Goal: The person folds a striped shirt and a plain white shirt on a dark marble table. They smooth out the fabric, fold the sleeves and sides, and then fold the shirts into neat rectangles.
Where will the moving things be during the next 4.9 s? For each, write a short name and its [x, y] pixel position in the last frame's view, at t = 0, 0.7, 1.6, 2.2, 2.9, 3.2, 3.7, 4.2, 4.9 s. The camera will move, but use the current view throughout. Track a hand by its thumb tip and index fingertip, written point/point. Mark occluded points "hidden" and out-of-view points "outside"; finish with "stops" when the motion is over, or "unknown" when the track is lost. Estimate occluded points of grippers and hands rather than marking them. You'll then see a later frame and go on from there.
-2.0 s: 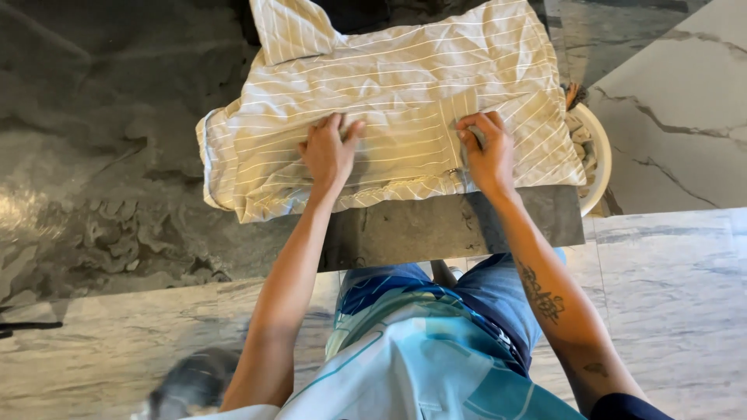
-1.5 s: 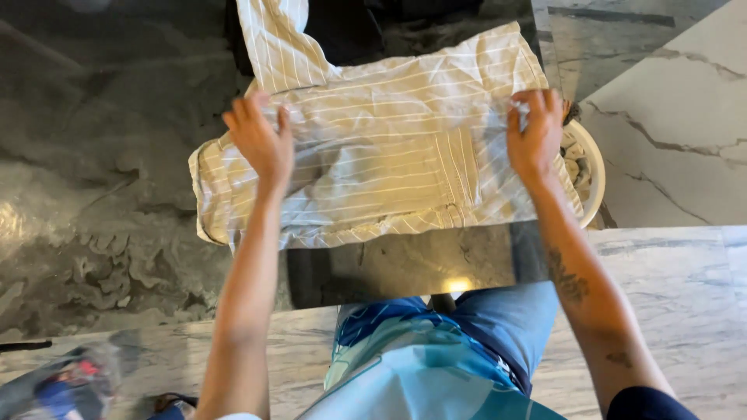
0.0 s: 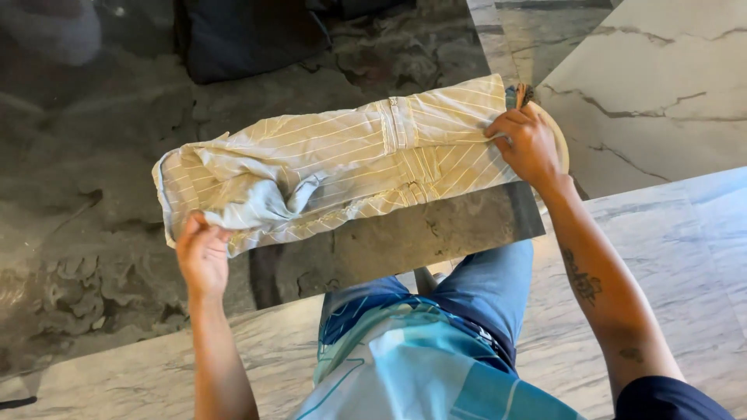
beige striped shirt: [344, 163] [330, 174] [337, 177] [342, 169] [348, 170] [343, 172] [343, 175] [347, 172] [348, 172]
left hand: [213, 224]/[211, 222] [306, 255]/[305, 261] [299, 233]/[305, 224] [296, 193]/[279, 193] [243, 172]/[232, 163] [226, 165]/[225, 165] [361, 168]/[361, 145] [308, 176]/[290, 149] [253, 173]/[224, 153]
right hand: [496, 139]/[490, 135] [332, 254]/[307, 183] [354, 196]/[332, 182] [430, 110]/[429, 111] [439, 135]/[446, 137] [437, 137]/[445, 138] [386, 159]/[385, 133] [407, 161]/[407, 128] [459, 154]/[481, 129]

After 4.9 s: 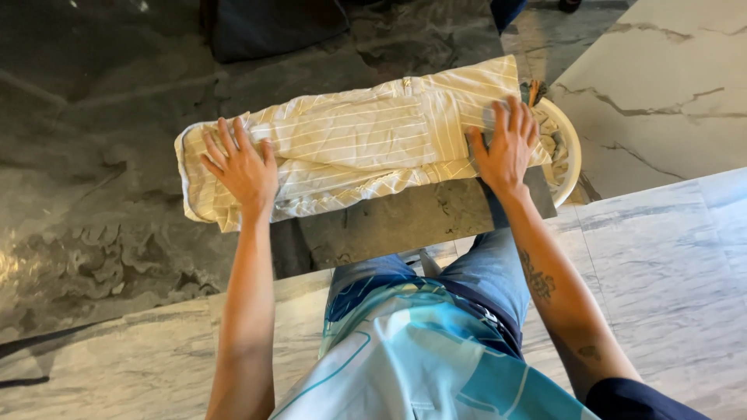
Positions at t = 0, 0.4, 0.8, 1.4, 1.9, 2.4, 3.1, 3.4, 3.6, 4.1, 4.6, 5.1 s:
beige striped shirt: [362, 145] [351, 145] [345, 147] [348, 149] [348, 150] [363, 154] [346, 150] [343, 152] [344, 150] [349, 151] stops
left hand: [270, 144]/[243, 123] [405, 139]/[385, 108] [418, 144]/[397, 112] [419, 144]/[397, 112] [420, 145]/[398, 113] [426, 146]/[415, 114] [361, 103]/[370, 103] [368, 112]/[359, 115] [351, 108]/[329, 98] [430, 85]/[415, 88] [406, 96]/[398, 94] [384, 94]/[373, 97]
right hand: [471, 130]/[493, 105] [472, 126]/[527, 115] [472, 109]/[505, 109] [487, 113]/[495, 109] [487, 103]/[510, 103] [515, 94]/[522, 93] [368, 179]/[369, 158] [410, 187]/[414, 151] [404, 175]/[410, 146] [390, 164]/[397, 124] stops

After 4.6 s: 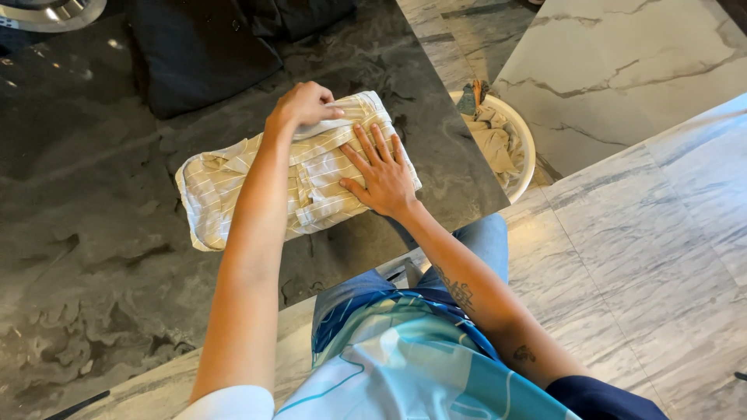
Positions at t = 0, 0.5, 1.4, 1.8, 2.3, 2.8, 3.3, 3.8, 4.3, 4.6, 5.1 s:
beige striped shirt: [301, 173] [299, 170] [296, 170] [296, 165] [296, 167] [289, 169] [352, 146] [290, 155] [303, 162] [302, 160] [299, 151]
left hand: [343, 112]/[335, 111] [322, 114]/[313, 119] [305, 152]/[307, 148] [280, 128]/[279, 122] [285, 123]/[284, 121] [323, 175]/[307, 147] [297, 159]/[288, 138] [249, 144]/[259, 144] [295, 169]/[276, 141] [282, 172]/[280, 147] [244, 186]/[233, 173]
right hand: [338, 180]/[339, 144] [338, 180]/[339, 144] [333, 179]/[347, 132] [328, 169]/[330, 135] [324, 163]/[324, 136] [369, 125]/[390, 125] [428, 101]/[439, 98] [243, 220]/[233, 189] [302, 169]/[295, 135] [304, 228]/[283, 165] [307, 180]/[286, 163]

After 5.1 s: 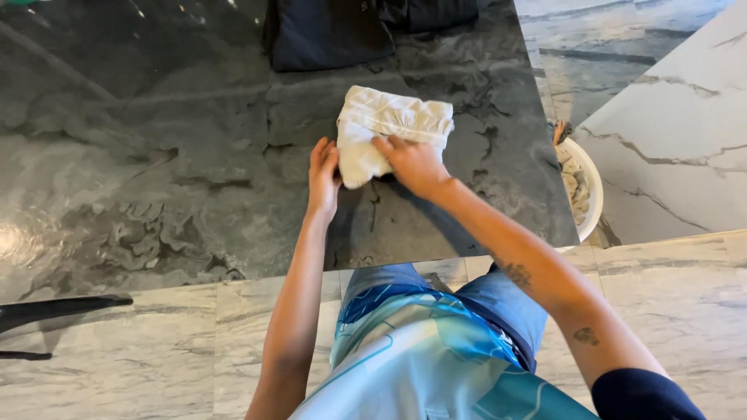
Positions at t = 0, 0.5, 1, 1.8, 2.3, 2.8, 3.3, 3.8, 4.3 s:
beige striped shirt: [392, 133] [399, 163] [399, 165] [411, 160] [411, 158] [406, 158] stops
left hand: [335, 149]/[326, 136] [320, 138]/[345, 136] [322, 176]/[350, 161] [412, 149]/[402, 144] [406, 142]/[392, 146] [357, 177]/[361, 172] [398, 142]/[404, 137] [396, 124]/[376, 87] [369, 149]/[358, 146]
right hand: [389, 162]/[379, 140] [439, 132]/[441, 136] [434, 159]/[456, 124] [416, 150]/[421, 148] [387, 175]/[400, 179] [367, 189]/[369, 180] [413, 153]/[401, 148] [428, 147]/[451, 122] [428, 150]/[451, 143]

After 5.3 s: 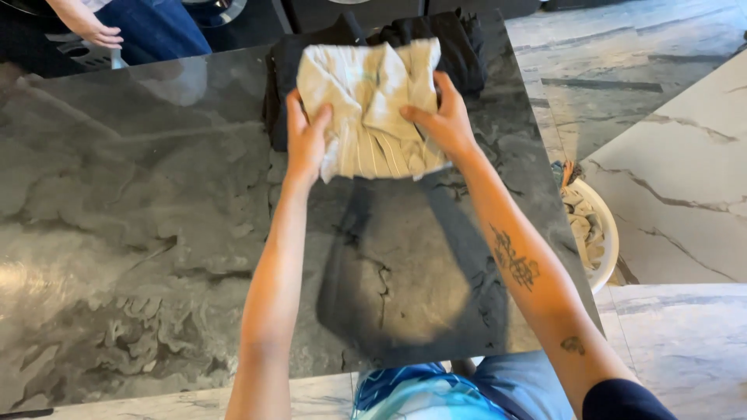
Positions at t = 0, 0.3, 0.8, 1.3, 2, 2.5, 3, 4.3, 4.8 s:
beige striped shirt: [371, 111] [326, 45] [332, 98] stops
plain cream-white shirt: [584, 228] [584, 228] [584, 228] [584, 228] [584, 228] [584, 228] [583, 208] [525, 262] [475, 228]
left hand: [326, 104]/[309, 87] [275, 42]/[253, 27] [374, 180]/[361, 151] [519, 284]/[527, 264] [607, 210]/[607, 209] [584, 205]/[590, 200] [599, 194]/[611, 185] [527, 215]/[536, 208] [408, 247]/[400, 222]
right hand: [401, 109]/[418, 78] [360, 47]/[380, 14] [477, 202]/[484, 186] [606, 298]/[609, 292] [572, 293]/[571, 291] [562, 260]/[560, 256] [585, 237]/[594, 244] [618, 248]/[618, 238] [535, 283]/[539, 259]

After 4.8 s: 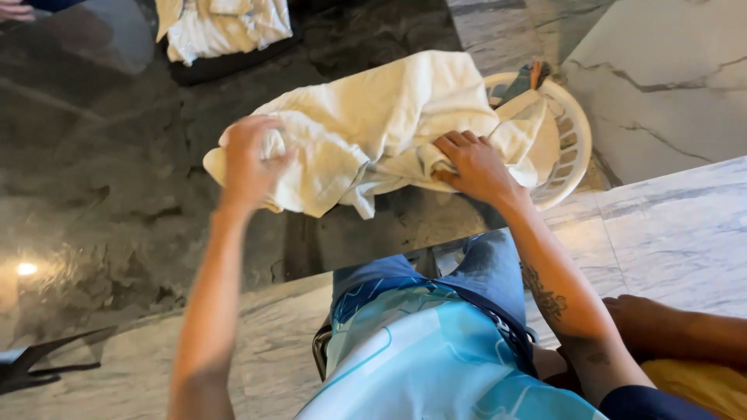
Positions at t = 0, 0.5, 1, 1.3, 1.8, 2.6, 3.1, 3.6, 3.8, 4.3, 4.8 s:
plain cream-white shirt: [373, 131] [369, 143] [355, 170] [356, 168] [294, 222] [295, 165] [314, 164] [306, 167] [308, 170] [312, 165] [288, 167]
left hand: [296, 156]/[282, 131] [282, 177]/[288, 163] [244, 180]/[238, 172] [287, 220]/[262, 184] [97, 241]/[106, 217] [226, 174]/[195, 157] [223, 151]/[203, 134] [211, 219]/[175, 212] [192, 223]/[173, 215] [125, 174]/[118, 177] [226, 262]/[192, 244]
right hand: [435, 177]/[437, 152] [457, 194]/[455, 167] [465, 150]/[463, 122] [459, 144]/[456, 139] [439, 171]/[426, 159] [364, 126]/[372, 92] [383, 118]/[393, 87] [410, 143]/[424, 113] [434, 129]/[463, 109] [487, 60]/[478, 59] [424, 178]/[436, 163]

